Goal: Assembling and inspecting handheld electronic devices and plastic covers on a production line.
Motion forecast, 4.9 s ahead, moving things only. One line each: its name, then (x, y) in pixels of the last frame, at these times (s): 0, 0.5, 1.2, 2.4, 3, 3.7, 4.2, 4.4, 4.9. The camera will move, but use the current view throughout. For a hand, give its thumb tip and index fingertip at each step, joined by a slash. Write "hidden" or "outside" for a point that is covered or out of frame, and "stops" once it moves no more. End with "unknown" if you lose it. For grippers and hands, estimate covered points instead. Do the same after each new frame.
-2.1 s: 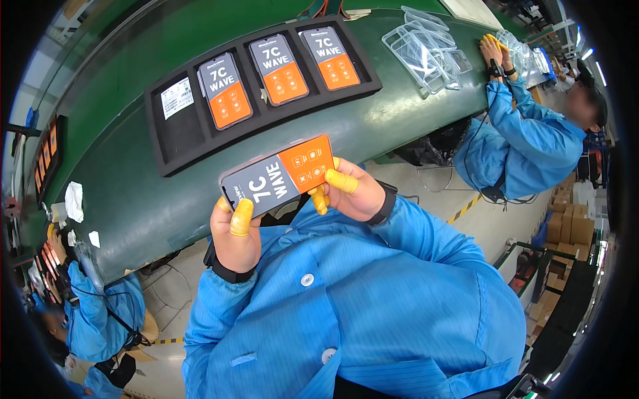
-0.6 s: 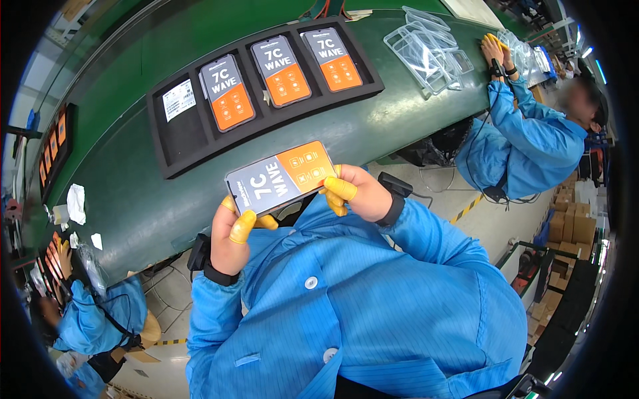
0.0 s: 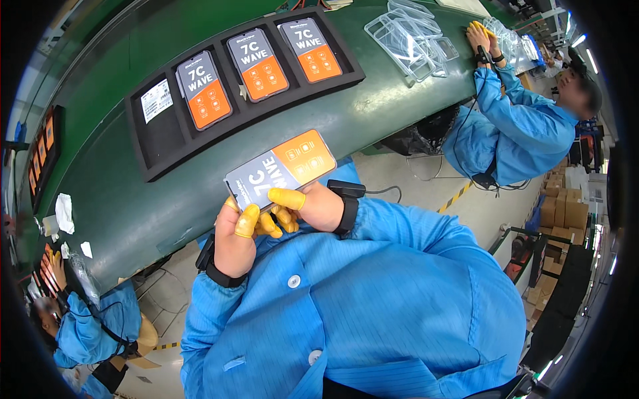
grey and orange 7C WAVE phone: (281, 171) (285, 167) (288, 172) (281, 176) (285, 170) (240, 185) (170, 134) (165, 139) (164, 137)
black foam tray of orange-backed phones: (45, 155) (45, 155) (45, 155) (45, 155) (45, 155) (45, 155) (45, 155) (41, 92) (68, 57)
left hand: (252, 206)/(264, 194) (254, 207)/(267, 198) (259, 213)/(271, 213) (261, 227)/(277, 224) (254, 222)/(274, 214) (197, 201)/(213, 204) (97, 130)/(99, 126) (101, 91)/(93, 89) (119, 62)/(118, 62)
right hand: (273, 193)/(270, 203) (278, 193)/(273, 197) (279, 207)/(273, 205) (300, 166)/(282, 179) (302, 161)/(285, 170) (285, 176)/(280, 180) (198, 148)/(197, 156) (195, 159)/(195, 172) (195, 171)/(195, 184)

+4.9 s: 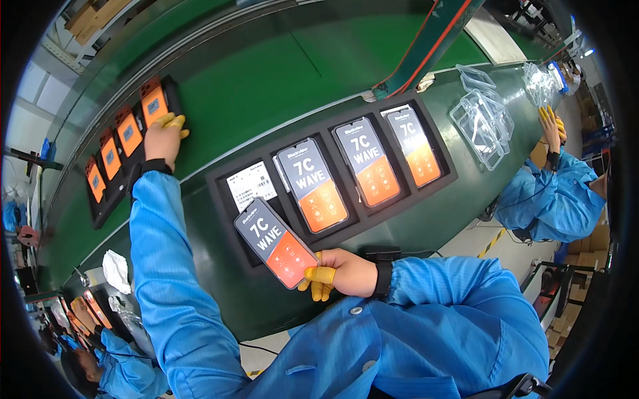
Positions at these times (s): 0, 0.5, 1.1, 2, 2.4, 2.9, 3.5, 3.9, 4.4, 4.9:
grey and orange 7C WAVE phone: (276, 242) (280, 240) (276, 245) (265, 239) (261, 226) stops
black foam tray of orange-backed phones: (130, 148) (222, 81) (279, 55) (562, 220) stops
left hand: (180, 118)/(176, 116) (277, 91)/(263, 64) (171, 133)/(161, 124) (198, 262)/(192, 250) (241, 264)/(228, 249) (250, 245)/(220, 229) (246, 242)/(216, 230) (375, 318)/(359, 278) (373, 320)/(379, 286) (369, 322)/(375, 281)
right hand: (305, 271)/(302, 280) (306, 273)/(302, 279) (296, 274)/(296, 283) (286, 267)/(281, 275) (272, 245)/(270, 264) (338, 275)/(329, 277) (386, 246)/(375, 244) (364, 352)/(344, 328) (368, 346)/(355, 337) (370, 343)/(361, 335)

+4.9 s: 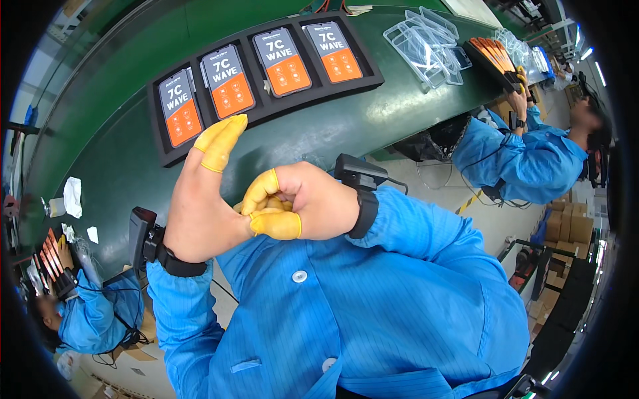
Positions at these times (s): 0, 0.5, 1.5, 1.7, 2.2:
left hand: (261, 203)/(246, 123) (267, 205)/(242, 130) (291, 297)/(304, 216) (289, 310)/(306, 227) (274, 316)/(301, 219)
right hand: (259, 230)/(248, 217) (248, 230)/(246, 214) (272, 240)/(241, 210) (273, 238)/(247, 216) (274, 229)/(267, 204)

